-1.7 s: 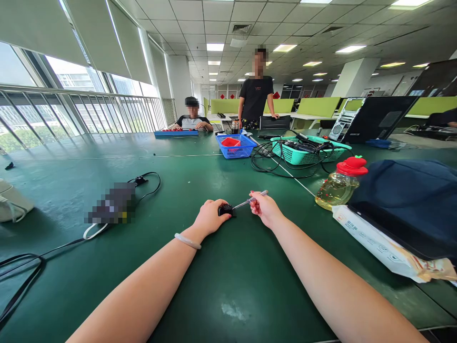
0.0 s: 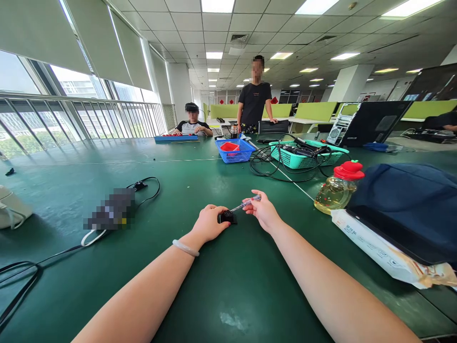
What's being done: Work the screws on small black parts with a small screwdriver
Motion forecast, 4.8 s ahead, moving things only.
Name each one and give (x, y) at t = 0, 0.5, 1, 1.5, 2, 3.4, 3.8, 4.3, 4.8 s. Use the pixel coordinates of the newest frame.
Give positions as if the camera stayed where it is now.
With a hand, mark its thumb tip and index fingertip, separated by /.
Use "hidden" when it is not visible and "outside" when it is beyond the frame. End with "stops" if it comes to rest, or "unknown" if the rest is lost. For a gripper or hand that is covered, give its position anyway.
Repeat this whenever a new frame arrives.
right hand: (248, 200)/(252, 192) (249, 201)/(252, 194) (254, 201)/(253, 193) (256, 196)/(255, 189) (251, 191)/(254, 190) (253, 190)/(254, 188) (254, 189)/(255, 188) (256, 189)/(258, 189) (251, 190)/(255, 191)

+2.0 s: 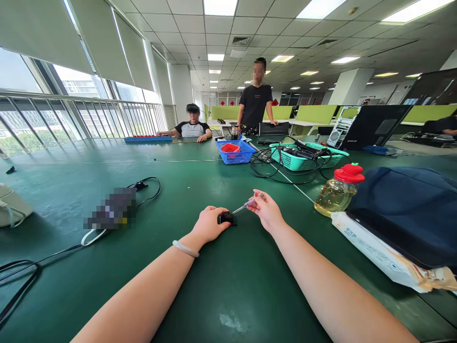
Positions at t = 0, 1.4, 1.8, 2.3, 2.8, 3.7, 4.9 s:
small silver screwdriver: (248, 204) (248, 203) (250, 203) (249, 203) (247, 205) (244, 214) (229, 198)
left hand: (227, 224)/(229, 214) (228, 223)/(229, 214) (228, 223)/(229, 214) (227, 223)/(230, 214) (226, 222)/(225, 213) (225, 221)/(222, 214) (243, 214)/(247, 207)
right hand: (251, 192)/(254, 191) (253, 191)/(254, 189) (254, 191)/(256, 189) (256, 190)/(258, 191) (252, 192)/(255, 193) (239, 210)/(239, 221) (226, 221)/(219, 220)

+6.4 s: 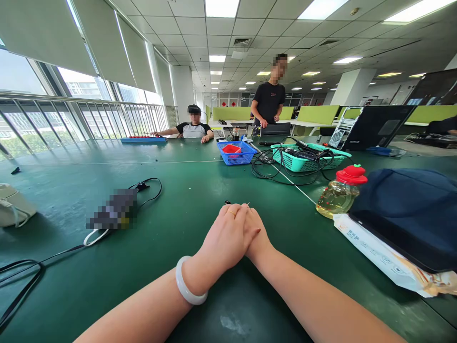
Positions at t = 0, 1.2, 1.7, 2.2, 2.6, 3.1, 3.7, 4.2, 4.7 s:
left hand: (257, 227)/(253, 213) (257, 228)/(260, 223) (235, 219)/(246, 220) (227, 224)/(223, 214) (226, 224)/(224, 215) stops
right hand: (230, 221)/(226, 219) (236, 218)/(231, 221) (250, 195)/(249, 198) (253, 191)/(256, 196) (251, 193)/(254, 197) (250, 193)/(253, 196) (244, 200)/(249, 195) stops

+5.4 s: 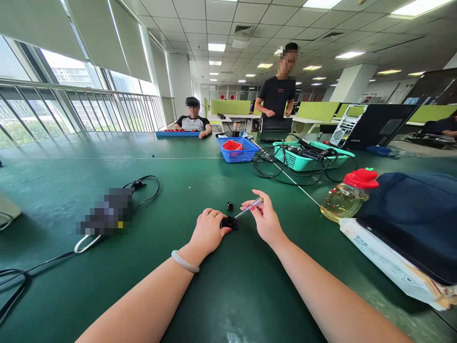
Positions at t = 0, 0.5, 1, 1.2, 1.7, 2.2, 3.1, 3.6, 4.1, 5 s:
small silver screwdriver: (249, 209) (253, 210) (246, 214) (243, 216) (246, 215) (236, 220) (248, 208) (248, 206) (249, 204) (245, 206)
black plastic mount base: (229, 223) (230, 223) (228, 224) (229, 223) (228, 222) (226, 223) (227, 220) (227, 220) (227, 220) (220, 220)
left hand: (229, 228)/(227, 219) (229, 228)/(227, 219) (228, 229)/(227, 219) (228, 229)/(226, 220) (228, 228)/(226, 220) (229, 227)/(225, 220) (221, 216)/(225, 204) (216, 216)/(216, 210) (217, 216)/(218, 210) (222, 219)/(223, 215)
right hand: (251, 204)/(252, 193) (255, 204)/(256, 192) (248, 211)/(243, 200) (243, 215)/(236, 204) (246, 214)/(242, 202) (235, 222)/(228, 216) (250, 208)/(253, 206) (250, 206)/(252, 205) (251, 205)/(249, 206) (249, 207)/(243, 204)

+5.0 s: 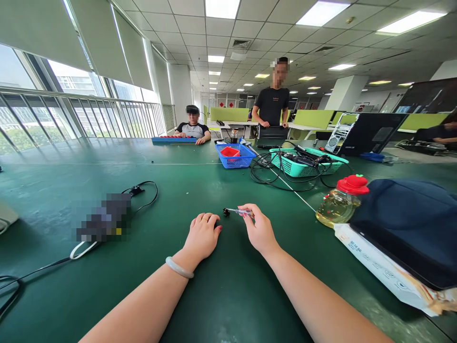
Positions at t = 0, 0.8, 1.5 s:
black plastic mount base: (216, 226) (217, 225) (210, 240)
left hand: (218, 225)/(220, 221) (221, 223)/(222, 219) (214, 239)/(218, 237)
right hand: (245, 212)/(239, 209) (251, 211)/(247, 208) (257, 206)/(255, 202)

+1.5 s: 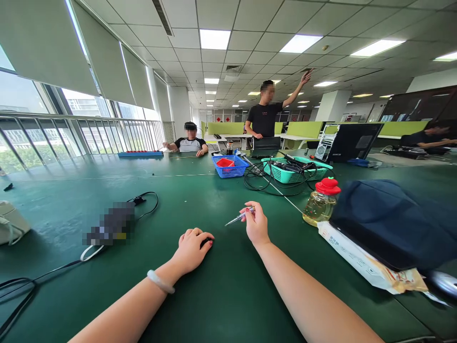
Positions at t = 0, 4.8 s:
black plastic mount base: (206, 242) (87, 269)
left hand: (210, 240)/(214, 240) (84, 265)/(85, 256)

